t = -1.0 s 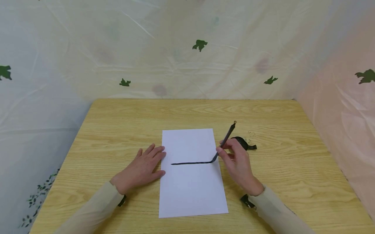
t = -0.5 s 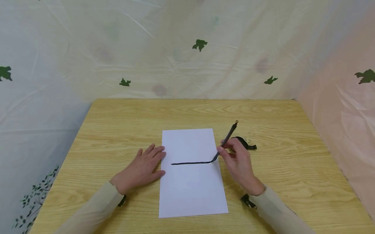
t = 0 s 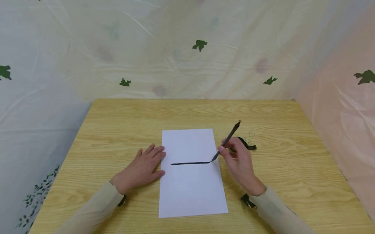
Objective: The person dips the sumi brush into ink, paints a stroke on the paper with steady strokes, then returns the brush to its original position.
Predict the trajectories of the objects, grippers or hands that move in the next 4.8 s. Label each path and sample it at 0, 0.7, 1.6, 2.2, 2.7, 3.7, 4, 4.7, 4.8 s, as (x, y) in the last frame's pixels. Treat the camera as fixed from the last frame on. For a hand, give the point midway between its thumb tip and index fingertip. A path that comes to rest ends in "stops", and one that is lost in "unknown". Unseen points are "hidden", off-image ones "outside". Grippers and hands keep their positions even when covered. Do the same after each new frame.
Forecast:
dark sumi brush: (227, 140) (230, 139) (252, 134) (279, 132) (293, 135) (279, 144) (269, 152) (255, 163) (254, 164)
right hand: (221, 147) (223, 145) (242, 138) (267, 136) (278, 138) (269, 141) (264, 148) (258, 161) (258, 162)

